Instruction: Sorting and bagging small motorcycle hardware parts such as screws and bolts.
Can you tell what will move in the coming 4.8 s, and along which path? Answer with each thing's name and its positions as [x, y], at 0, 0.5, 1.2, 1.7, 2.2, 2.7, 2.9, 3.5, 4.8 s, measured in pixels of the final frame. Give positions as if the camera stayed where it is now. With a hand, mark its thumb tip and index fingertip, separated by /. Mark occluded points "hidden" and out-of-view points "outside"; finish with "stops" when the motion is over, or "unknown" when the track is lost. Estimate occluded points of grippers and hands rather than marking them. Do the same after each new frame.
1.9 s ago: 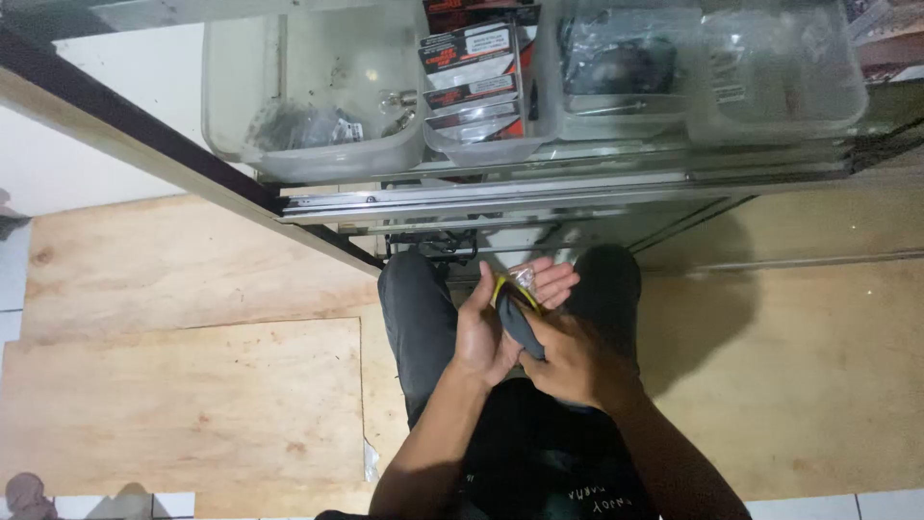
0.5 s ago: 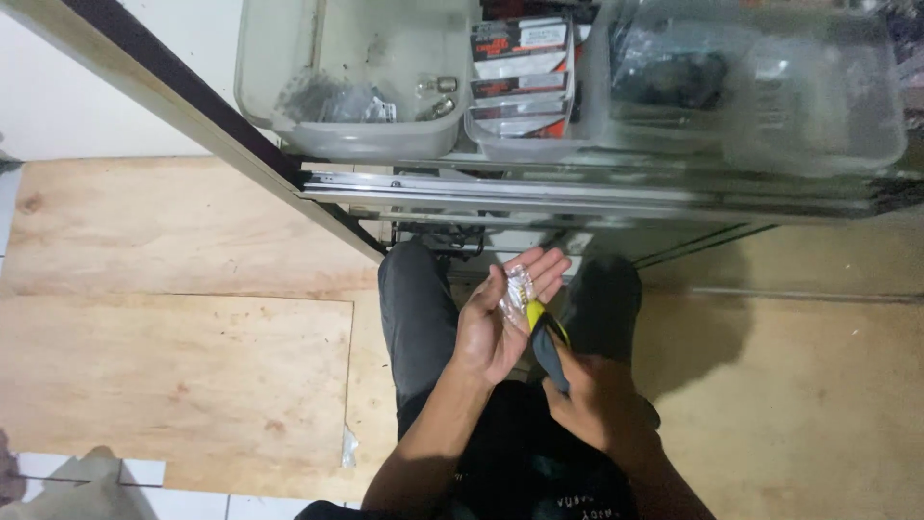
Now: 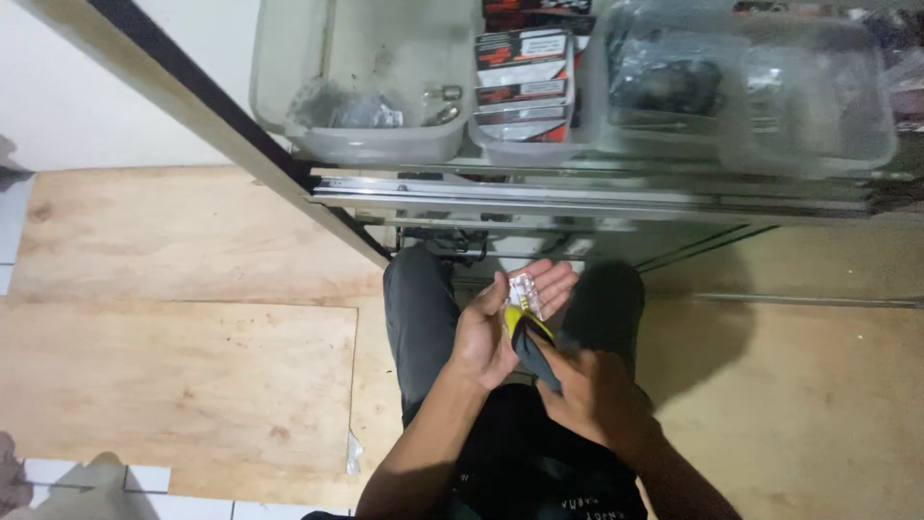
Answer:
yellow and gray cloth: [530, 344] [558, 355] [566, 370] [566, 366] [587, 362] [573, 335] [585, 313] [628, 341] [735, 357]
small clear bag of parts: [523, 295] [535, 309] [542, 322] [542, 319] [545, 312] [568, 306] [567, 314] [595, 311] hidden
left hand: [496, 271]/[547, 264] [522, 279]/[580, 290] [524, 285]/[589, 295] [522, 285]/[582, 293] [554, 368]/[593, 296] [569, 355]/[585, 281] [574, 352]/[589, 276] [575, 319]/[603, 277] [752, 136]/[772, 122]
right hand: [550, 385]/[529, 336] [572, 383]/[543, 350] [592, 401]/[559, 387] [585, 393]/[575, 387] [610, 375]/[604, 357] [590, 367]/[600, 355] [589, 359]/[586, 308] [594, 365]/[617, 331] [708, 347]/[715, 331]

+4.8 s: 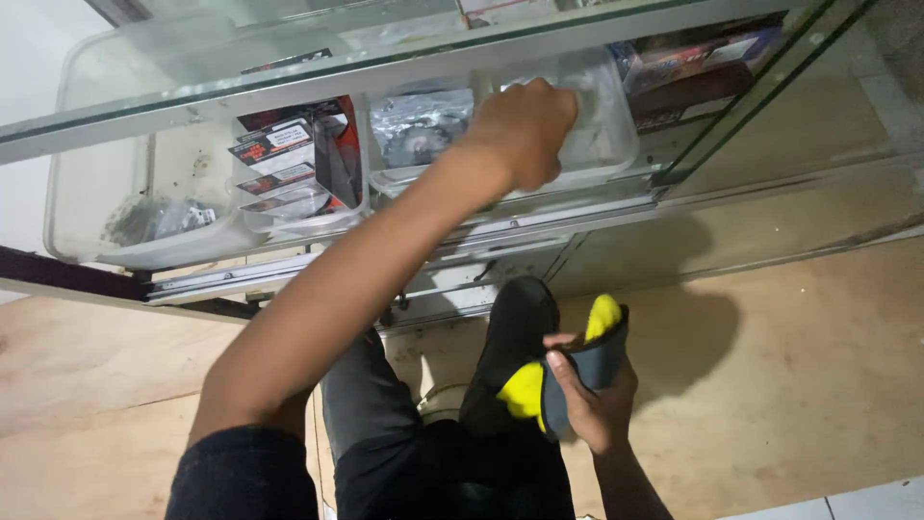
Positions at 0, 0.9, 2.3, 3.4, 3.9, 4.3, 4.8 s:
yellow and gray cloth: [580, 364] [559, 232] [459, 348] [360, 354] [398, 346] [398, 362] [385, 364]
small clear bag of parts with white label: [188, 217] [188, 217] hidden [310, 321] [371, 333] [391, 328] [380, 334]
left hand: [532, 160]/[548, 143] [578, 87]/[571, 99] [198, 202]/[213, 188] [304, 328]/[300, 328] [347, 341]/[371, 337] [334, 331]/[373, 308] [323, 338]/[370, 315]
right hand: [556, 358]/[560, 342] [559, 249]/[558, 224] [464, 373]/[454, 316] [365, 377]/[346, 335] [404, 379]/[387, 343] [405, 393]/[386, 350] [396, 395]/[370, 351]

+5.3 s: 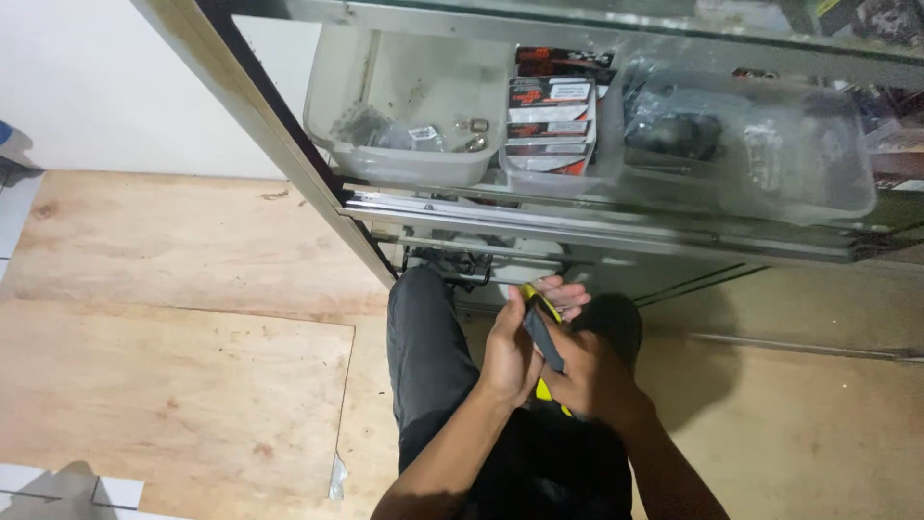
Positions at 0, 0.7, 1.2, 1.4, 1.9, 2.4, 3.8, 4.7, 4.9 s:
yellow and gray cloth: [544, 337] [565, 370] [557, 379] [548, 342] [567, 363] [564, 354] [574, 320] [559, 337] [572, 320]
small clear bag of parts with white label: [545, 298] [523, 296] [535, 309] [542, 310] [560, 314] hidden [547, 310] [575, 308] [559, 328]
left hand: [506, 287]/[558, 280] [474, 282]/[529, 270] [504, 294]/[535, 284] [518, 301]/[549, 286] [533, 306]/[562, 297] [542, 312]/[559, 296] [532, 304]/[553, 306] [545, 303]/[576, 307] [545, 305]/[564, 327]
right hand: [538, 366]/[521, 326] [554, 389]/[554, 382] [564, 398]/[558, 388] [543, 372]/[543, 357] [566, 383]/[570, 378] [553, 375]/[556, 368] [556, 353]/[571, 310] [543, 374]/[555, 344] [566, 362]/[577, 325]

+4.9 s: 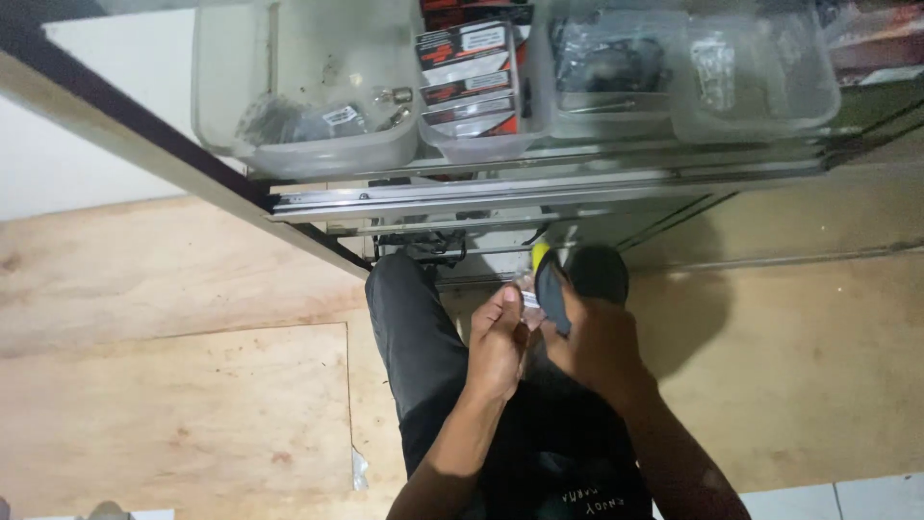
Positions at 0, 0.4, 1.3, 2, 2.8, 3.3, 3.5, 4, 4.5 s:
yellow and gray cloth: [550, 289] [583, 341] [574, 313] [552, 340] [535, 372] [538, 325] [533, 319] [546, 321] [544, 338]
small clear bag of parts with white label: [530, 302] [557, 312] [504, 297] [513, 303] [516, 302] [505, 315] [507, 315] [512, 311] [527, 296]
left hand: [513, 280]/[534, 300] [571, 329]/[593, 302] [473, 289]/[505, 265] [475, 281]/[531, 260] [458, 280]/[517, 273] [529, 342]/[532, 279] [526, 336]/[523, 281] [506, 299]/[531, 274] [499, 282]/[535, 273]
right hand: [549, 332]/[556, 293] [586, 300]/[572, 294] [546, 320]/[557, 315] [539, 372]/[548, 345] [537, 407]/[537, 394] [546, 354]/[553, 343] [540, 352]/[536, 322] [558, 353]/[547, 321] [561, 373]/[553, 352]

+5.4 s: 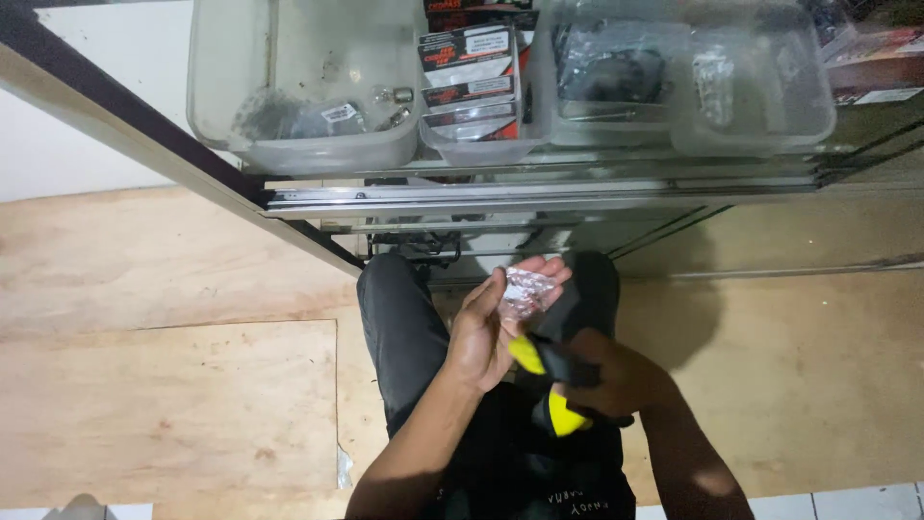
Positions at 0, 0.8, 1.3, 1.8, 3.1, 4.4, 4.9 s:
yellow and gray cloth: [559, 373] [548, 326] [553, 307] [539, 287] [561, 340] [539, 313] [560, 296]
small clear bag of parts with white label: [525, 292] [510, 300] [508, 302] [510, 297] [509, 283] [516, 309] [504, 279]
left hand: [496, 268]/[540, 260] [489, 274]/[529, 263] [481, 274]/[520, 260] [485, 279]/[517, 265] [472, 267]/[513, 254] [509, 276]/[535, 252] [494, 271]/[509, 237]
right hand: [570, 391]/[573, 376] [545, 353]/[558, 359] [555, 346]/[563, 332] [545, 324]/[545, 277] [573, 360]/[582, 365] [545, 348]/[554, 345] [544, 329]/[554, 305]

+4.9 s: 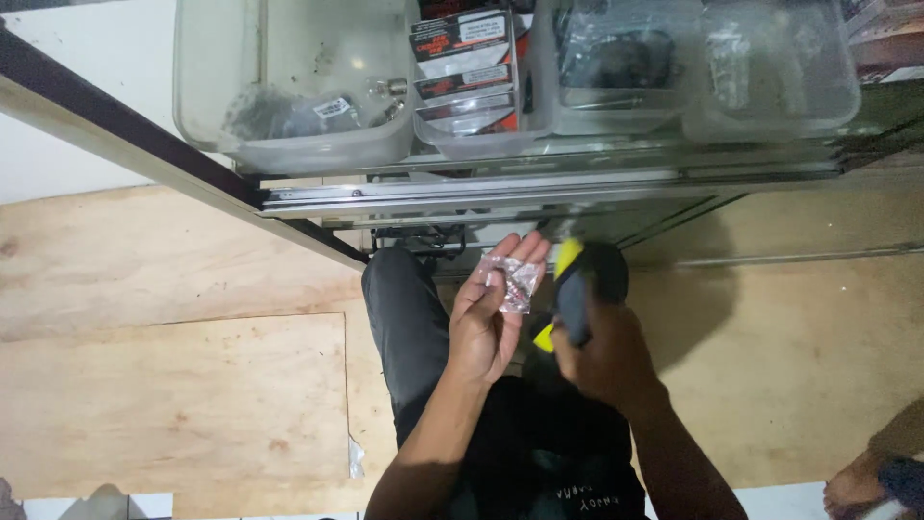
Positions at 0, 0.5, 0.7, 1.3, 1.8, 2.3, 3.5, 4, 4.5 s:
yellow and gray cloth: [569, 296] [536, 320] [523, 328] [541, 295] [519, 298] [528, 313] [499, 326] [531, 334] [530, 309]
small clear bag of parts with white label: [510, 282] [500, 269] [493, 272] [512, 291] [504, 284] [496, 277] [510, 289] [498, 282] [499, 295]
left hand: [499, 274]/[515, 238] [479, 261]/[504, 228] [469, 262]/[497, 235] [525, 331]/[544, 248] [534, 336]/[549, 259] [515, 317]/[531, 244] [435, 259]/[526, 252] [480, 261]/[506, 239] [490, 265]/[508, 235]
right hand: [552, 330]/[563, 306] [538, 367]/[538, 303] [536, 375]/[526, 323] [546, 337]/[535, 281] [524, 338]/[513, 285] [526, 353]/[524, 301] [501, 370]/[483, 322] [533, 372]/[526, 317] [538, 332]/[523, 304]

